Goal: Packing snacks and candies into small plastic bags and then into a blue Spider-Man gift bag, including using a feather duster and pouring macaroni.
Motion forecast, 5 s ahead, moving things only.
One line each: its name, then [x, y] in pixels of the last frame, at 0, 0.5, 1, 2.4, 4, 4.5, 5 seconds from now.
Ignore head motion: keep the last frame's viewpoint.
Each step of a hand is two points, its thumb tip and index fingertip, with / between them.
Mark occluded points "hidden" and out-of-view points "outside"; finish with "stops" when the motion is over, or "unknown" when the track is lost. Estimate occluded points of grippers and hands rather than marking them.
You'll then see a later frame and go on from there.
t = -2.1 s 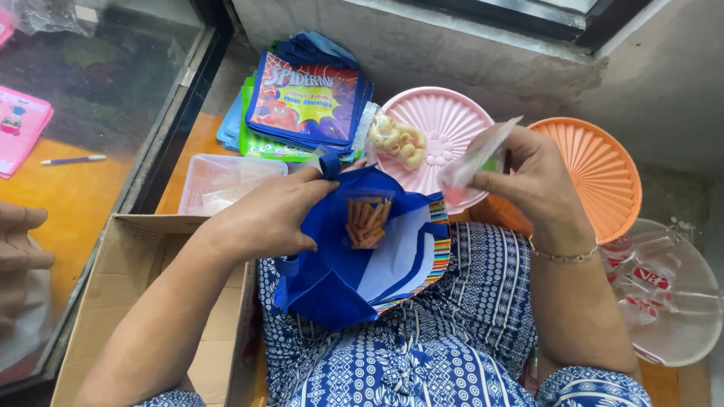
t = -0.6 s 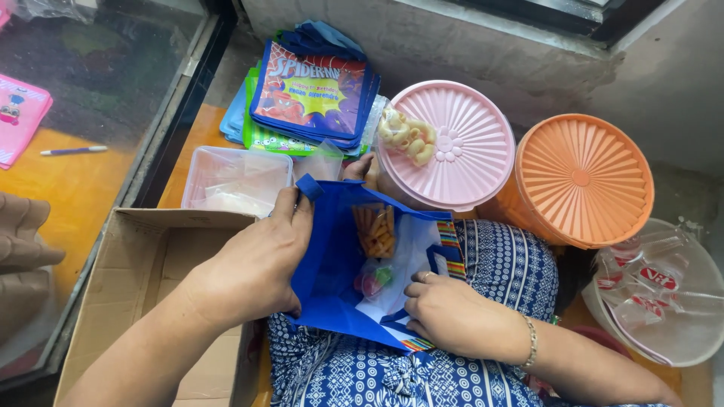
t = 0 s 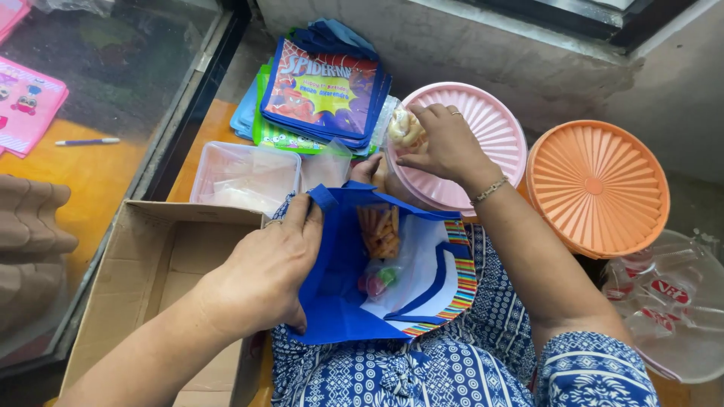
blue Spider-Man gift bag: [376, 266] [376, 262] [363, 261] [296, 255] [348, 259] [332, 258] [341, 262]
small clear packet of pale macaroni snacks: [405, 129] [440, 195] [341, 239] [334, 247] stops
small water bottle with red label: hidden hidden hidden [685, 307] hidden [376, 270] [308, 290]
left hand: [295, 334]/[314, 208] [298, 325]/[316, 208] [295, 322]/[312, 208] [236, 216]/[229, 204] [268, 326]/[270, 218] [270, 325]/[276, 215] [269, 273]/[278, 210]
right hand: [403, 159]/[413, 109] [447, 223]/[430, 162] [356, 263]/[350, 226] [647, 317]/[694, 331] unknown

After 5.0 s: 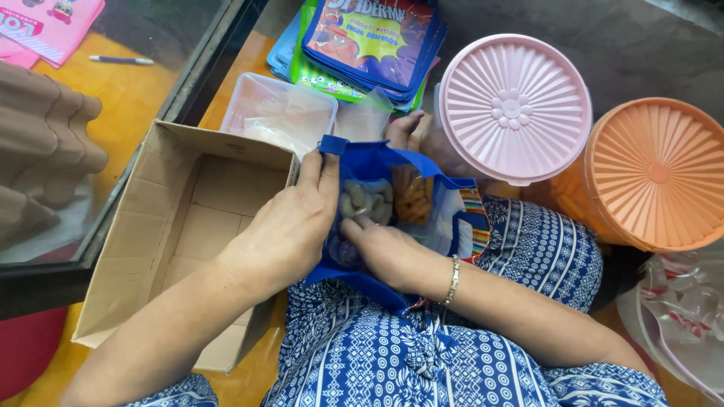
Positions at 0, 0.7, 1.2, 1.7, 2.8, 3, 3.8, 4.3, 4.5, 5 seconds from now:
blue Spider-Man gift bag: [390, 224] [415, 227] [421, 229] [422, 231] [400, 202] [399, 188] [493, 137] [584, 102] [596, 102] [637, 104]
small water bottle with red label: [345, 246] [364, 259] hidden hidden hidden hidden hidden hidden hidden hidden
left hand: [312, 224]/[328, 157] [341, 251]/[342, 235] [362, 260]/[374, 225] [364, 270]/[380, 210] [376, 222]/[393, 196] [372, 229]/[386, 220] [371, 73]/outside [525, 94]/[529, 67] [542, 96]/[550, 65] [559, 95]/[592, 65]
right hand: [362, 254]/[351, 233] [371, 287]/[369, 242] [370, 283]/[375, 254] [409, 290]/[409, 257] [417, 235]/[414, 224] [406, 221]/[411, 219] [576, 89]/[601, 104] [658, 57]/[682, 68] [657, 83]/[679, 83] [688, 12]/[688, 25]

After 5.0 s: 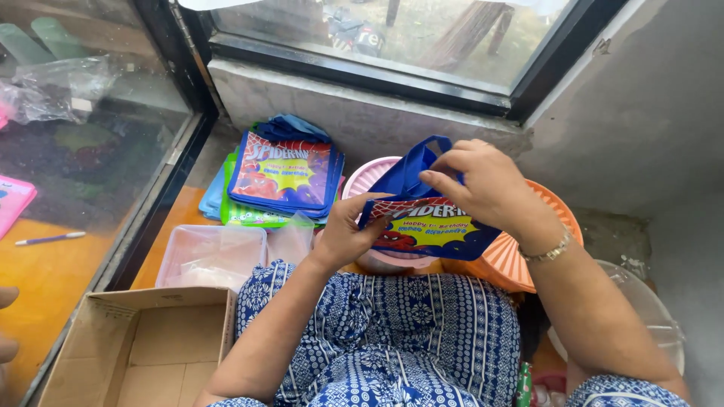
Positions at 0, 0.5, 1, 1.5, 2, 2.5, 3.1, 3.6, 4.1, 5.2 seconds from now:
blue Spider-Man gift bag: [432, 217] [436, 216] [449, 219] [461, 216] [457, 213] [457, 216] [451, 214] [456, 221] stops
left hand: [392, 219]/[399, 201] [392, 215]/[408, 201] [402, 213]/[403, 203] [422, 214]/[414, 210] [417, 221]/[410, 220] [415, 222]/[417, 211] [407, 196]/[403, 185] [420, 214]/[421, 199] [411, 204]/[415, 199] [413, 219]/[420, 212]
right hand: [427, 172]/[438, 173] [397, 171]/[419, 169] [509, 190]/[500, 173] [493, 164]/[506, 172] [457, 225]/[455, 231] [536, 225]/[527, 208] [476, 339]/[474, 297] [473, 312]/[470, 290] [507, 193]/[502, 187] [457, 178]/[457, 196]

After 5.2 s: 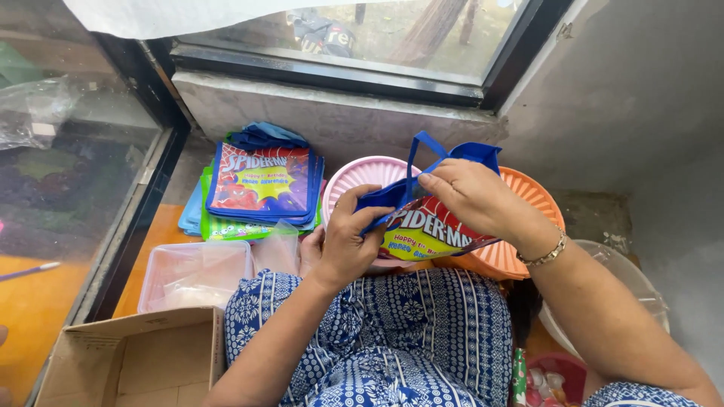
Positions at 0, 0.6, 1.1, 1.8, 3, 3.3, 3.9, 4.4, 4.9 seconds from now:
left hand: [388, 219]/[394, 212] [389, 225]/[380, 194] [423, 253]/[423, 250] [438, 255]/[438, 259] [406, 195]/[398, 181] [403, 190]/[397, 172] [396, 188]/[392, 174] [395, 187]/[393, 180] [393, 187]/[391, 182]
right hand: [427, 175]/[430, 192] [463, 171]/[460, 166] [468, 232]/[455, 230] [423, 189]/[436, 161] [447, 139]/[449, 101] [449, 133]/[443, 130] [418, 196]/[443, 206] [444, 202]/[452, 210] [443, 229]/[458, 236]

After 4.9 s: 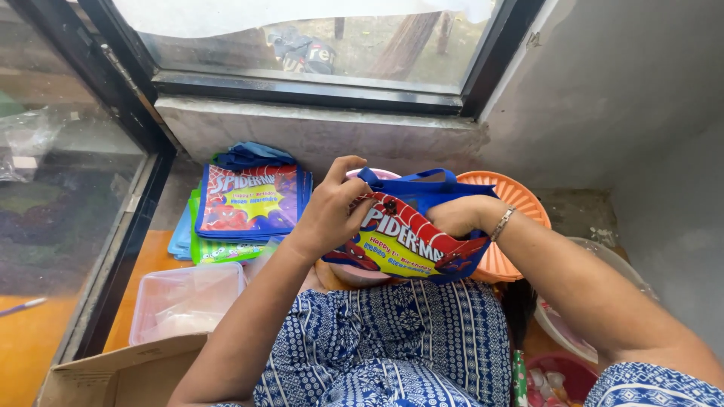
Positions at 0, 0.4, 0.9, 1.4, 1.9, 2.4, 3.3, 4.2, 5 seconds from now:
blue Spider-Man gift bag: [407, 230] [405, 231] [402, 223] [408, 222] [406, 222] [392, 216] [395, 199] [389, 214] [394, 212]
left hand: [373, 200]/[371, 196] [369, 201]/[367, 201] [354, 191]/[349, 189] [365, 200]/[368, 191] [349, 205]/[363, 205] [340, 197]/[342, 187] [347, 200]/[343, 200] [345, 206]/[340, 196] [362, 121]/[356, 125]
right hand: [428, 237]/[444, 243] [434, 250]/[428, 255] [482, 170]/[474, 145] [421, 299]/[395, 262] [473, 222]/[500, 172] [435, 182]/[446, 170] [446, 158]/[459, 148] [446, 167]/[457, 151] [444, 171]/[454, 150]

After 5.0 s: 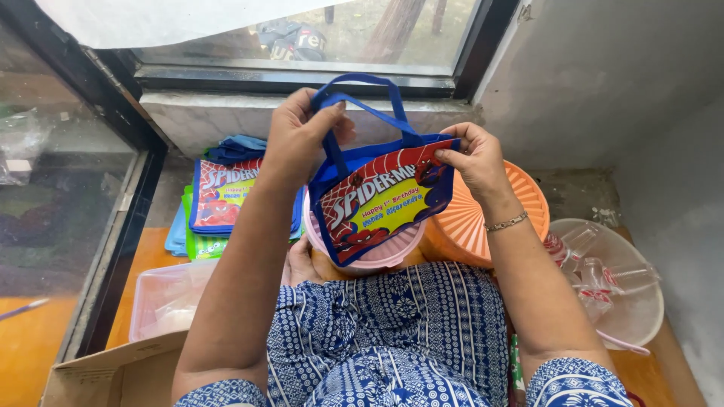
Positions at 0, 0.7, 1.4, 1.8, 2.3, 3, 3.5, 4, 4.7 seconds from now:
blue Spider-Man gift bag: [382, 198] [382, 199] [381, 202] [383, 205] [377, 198] [350, 195] [354, 192] [349, 199] [358, 196]
brown feather duster with green handle: [514, 328] [514, 328] [514, 328] [522, 312] [567, 275] [412, 217] [409, 199] [399, 198] [411, 226]
left hand: [343, 104]/[338, 109] [334, 224]/[335, 179] [344, 225]/[336, 216] [343, 208]/[341, 209] [325, 181]/[330, 178] [322, 197]/[333, 188] [326, 191]/[338, 189] [324, 200]/[336, 191] [331, 192]/[346, 190]
right hand: [434, 154]/[443, 132] [435, 147]/[442, 134] [543, 265]/[546, 262] [506, 330]/[524, 326] [541, 320]/[534, 325] [421, 275]/[418, 242] [417, 272]/[416, 235] [410, 283]/[409, 241] [413, 274]/[414, 244]

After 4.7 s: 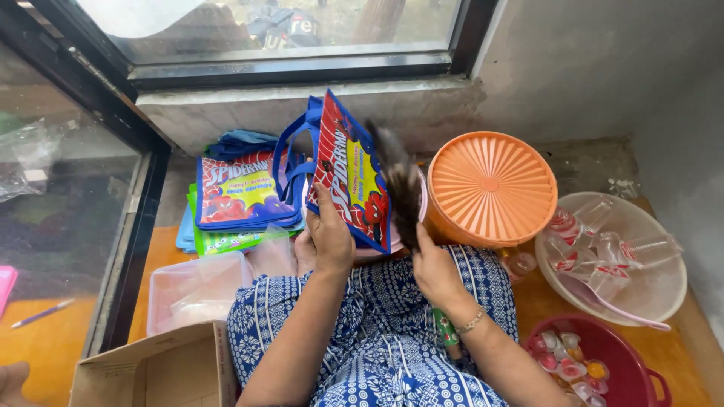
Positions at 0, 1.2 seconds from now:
left hand: [319, 175]/[337, 172] [358, 152]/[310, 143]
right hand: [416, 252]/[416, 222] [420, 272]/[426, 240]

